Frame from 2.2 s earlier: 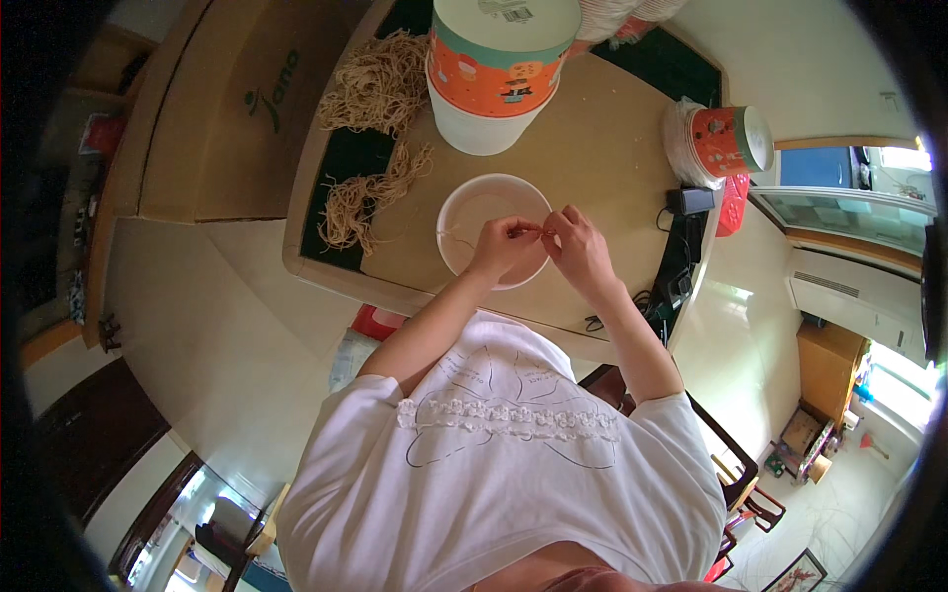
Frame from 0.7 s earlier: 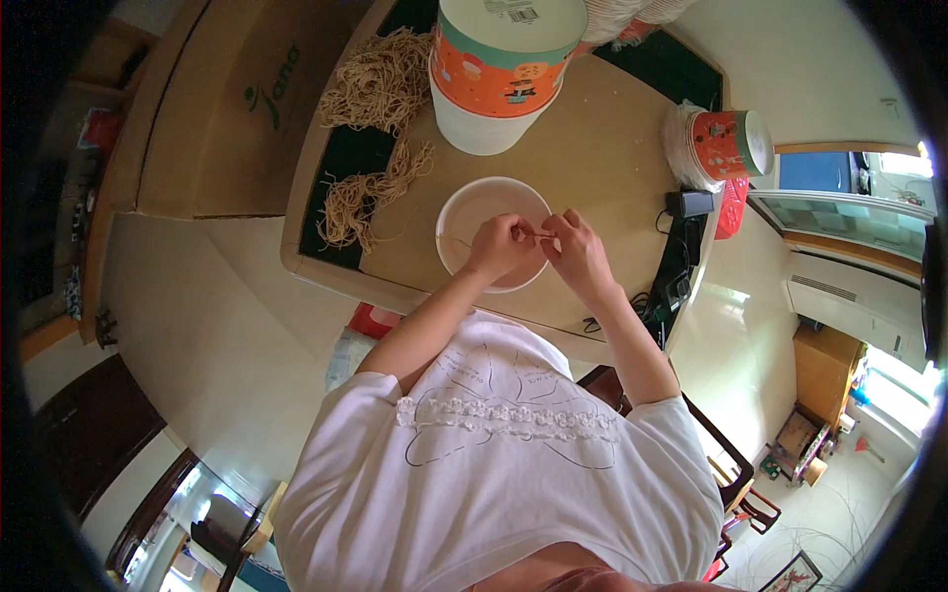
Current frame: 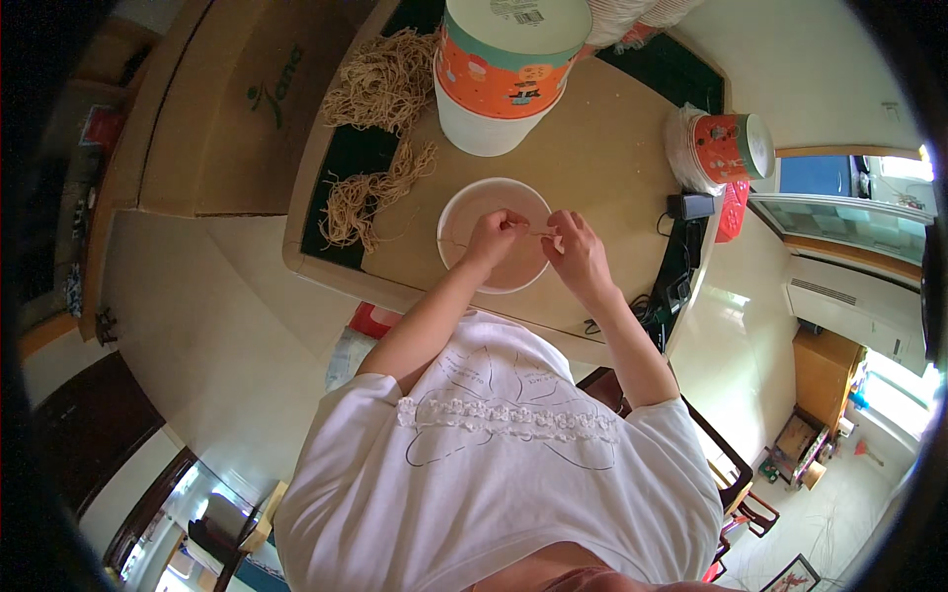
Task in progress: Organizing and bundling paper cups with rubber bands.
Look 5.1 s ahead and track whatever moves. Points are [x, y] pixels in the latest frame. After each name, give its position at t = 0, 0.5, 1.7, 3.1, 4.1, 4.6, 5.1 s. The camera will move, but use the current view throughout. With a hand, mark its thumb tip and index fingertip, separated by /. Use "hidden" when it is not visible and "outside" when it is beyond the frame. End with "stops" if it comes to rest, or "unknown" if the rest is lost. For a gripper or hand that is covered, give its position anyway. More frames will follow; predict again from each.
orange and teal paper cup: [495, 235] [494, 236] [489, 247] [480, 257] [517, 244] [498, 252] [508, 251]
thin tan string: [468, 246] [467, 246] [459, 266] [525, 246] [522, 227] [541, 236] [525, 208]
left hand: [525, 227]/[520, 218] [529, 234]/[524, 234] [531, 241]/[525, 227] [522, 246]/[518, 243] [501, 232]/[498, 230] [561, 252]/[566, 252] [483, 210]/[485, 214]
right hand: [552, 240]/[553, 227] [553, 243]/[551, 232] [545, 247]/[546, 234] [537, 253]/[542, 241] [573, 238]/[576, 231] [540, 246]/[524, 237] [573, 241]/[560, 244]

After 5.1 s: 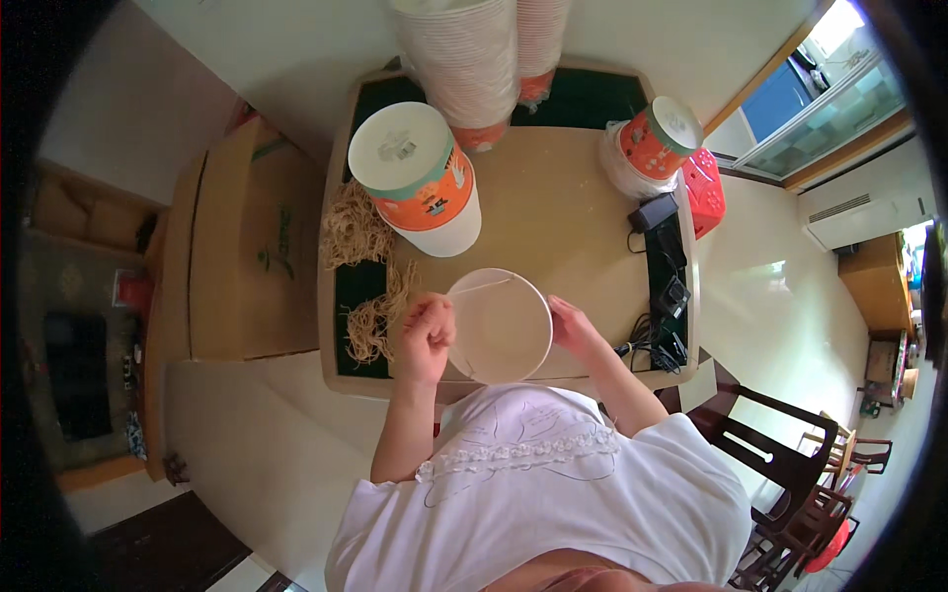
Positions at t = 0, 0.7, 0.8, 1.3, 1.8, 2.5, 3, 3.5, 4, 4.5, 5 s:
orange and teal paper cup: [499, 326] [579, 179] [600, 129] [661, 79] [673, 124] [674, 117] [659, 136] stops
left hand: [435, 305]/[439, 308] [473, 292]/[470, 280] [474, 292]/[470, 278] [428, 330]/[429, 325] [447, 313]/[449, 308] [447, 316]/[449, 311] [452, 318]/[455, 313] [460, 320]/[462, 315] [451, 317]/[453, 312] [414, 251]/[412, 250] [431, 234]/[434, 239]
right hand: [551, 297]/[540, 304] [642, 139]/[639, 141] [643, 87]/[646, 93] [680, 52]/[685, 54] [698, 109]/[702, 109] [708, 118]/[706, 116] [691, 144]/[682, 132] [670, 145]/[670, 128] [650, 121]/[659, 95] [523, 138]/[511, 111] [425, 189]/[420, 181]

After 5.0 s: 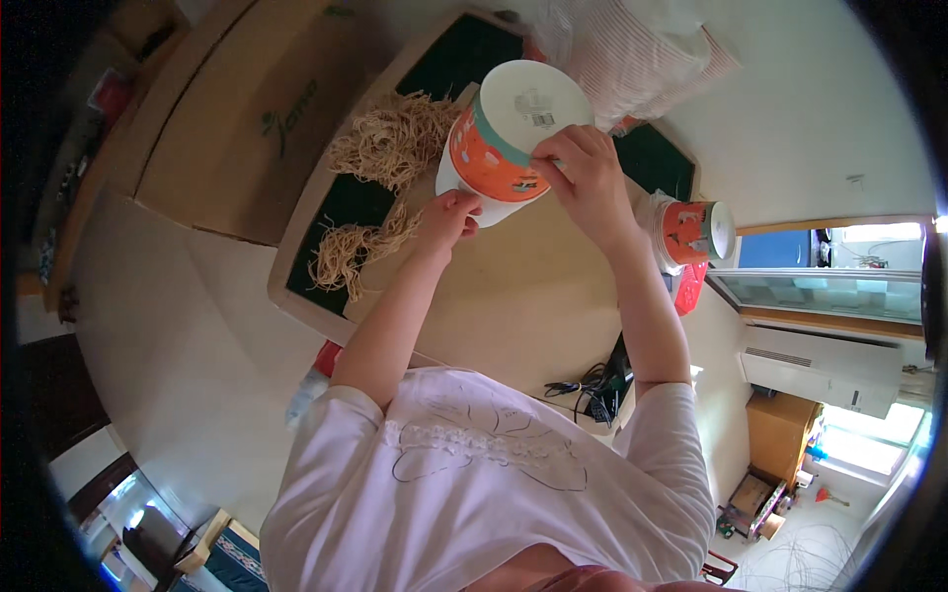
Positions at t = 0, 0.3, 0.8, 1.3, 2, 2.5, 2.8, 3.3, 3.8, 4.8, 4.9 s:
orange and teal paper cup: [515, 132] [520, 128] [638, 288] [489, 336] [483, 324] [472, 324] [503, 295] [509, 317] [509, 317] [521, 321] [523, 315]
thin tan string: hidden hidden hidden hidden hidden [379, 259] [387, 261] [477, 328] [505, 335] [613, 295] [614, 301]
left hand: [477, 198]/[475, 204] [483, 197]/[478, 201] [475, 250]/[479, 241] [453, 310]/[456, 292] [392, 293]/[385, 284] [380, 254]/[381, 253] [388, 267]/[387, 249] [490, 335]/[491, 327] [460, 289]/[459, 289] [491, 284]/[491, 279] [478, 280]/[473, 274]
right hand: [541, 165]/[546, 157] [550, 157]/[556, 150] [766, 262]/[763, 241] [532, 318]/[522, 314] [526, 337]/[540, 314] [516, 338]/[526, 312] [529, 333]/[553, 305] [507, 361]/[530, 320] [546, 320]/[545, 314] [611, 296]/[611, 296] [618, 305]/[615, 306]

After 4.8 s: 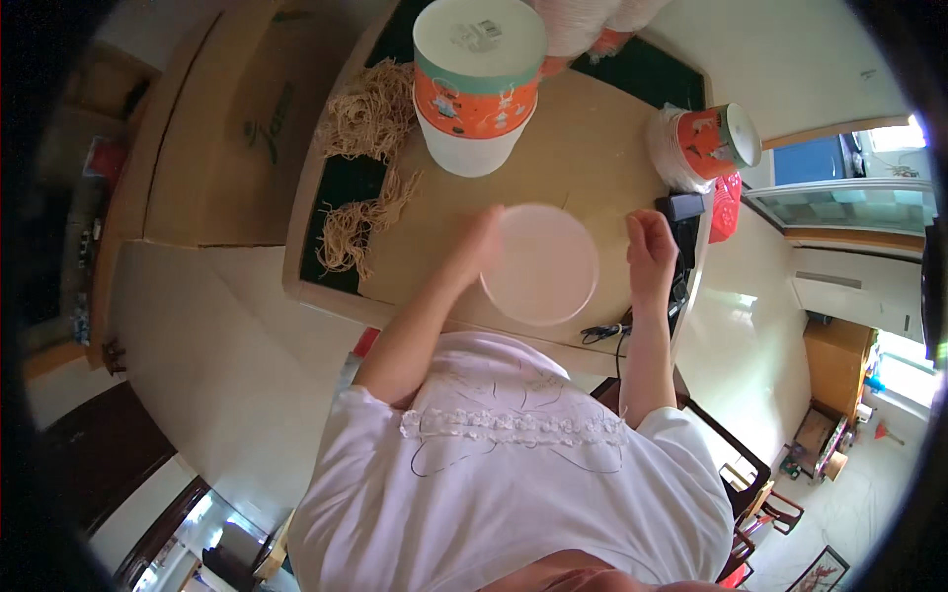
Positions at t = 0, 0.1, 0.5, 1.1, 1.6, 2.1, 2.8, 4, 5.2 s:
orange and teal paper cup: [538, 265] [534, 257] [516, 260] [515, 287] [511, 254] [514, 253] [518, 257] [684, 201] [670, 192]
thin tan string: [631, 219] [635, 226] [623, 239] [615, 243] hidden hidden hidden hidden hidden
left hand: [498, 230]/[498, 225] [478, 228]/[474, 223] [451, 239]/[448, 223] [453, 230]/[469, 217] [452, 233]/[453, 222] [457, 240]/[462, 232] [453, 235]/[461, 228] [635, 153]/[638, 158] [624, 140]/[624, 143]
right hand: [629, 221]/[629, 221] [639, 230]/[637, 232] [626, 242]/[624, 245] [614, 247]/[611, 249] [597, 247]/[594, 245] [593, 240]/[593, 240] [602, 247]/[601, 244] [758, 238]/[758, 236] [745, 233]/[744, 231]

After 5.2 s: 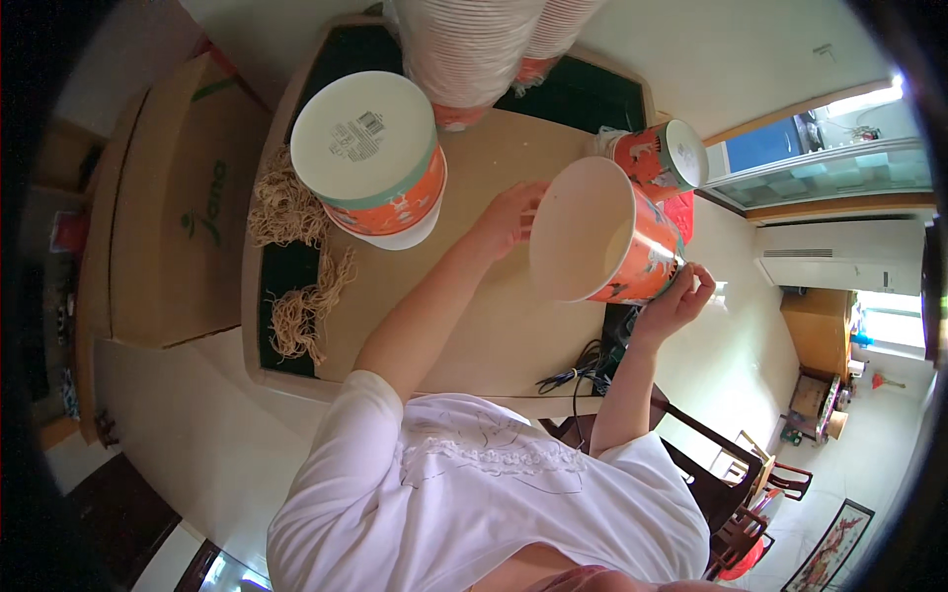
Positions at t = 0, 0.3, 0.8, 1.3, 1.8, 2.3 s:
orange and teal paper cup: [604, 237] [601, 240] [399, 349] [394, 362] stops
thin tan string: hidden hidden [566, 295] [497, 339] [496, 330] [498, 331]
left hand: [547, 191]/[549, 191] [544, 219]/[544, 217] [443, 331]/[448, 334] [427, 339]/[433, 342] [411, 342]/[418, 342] [407, 340]/[413, 338]
right hand: [689, 271]/[689, 268] [681, 277]/[681, 273] [526, 316]/[525, 313] [461, 365]/[464, 361] [439, 361]/[442, 359] [434, 359]/[439, 356]

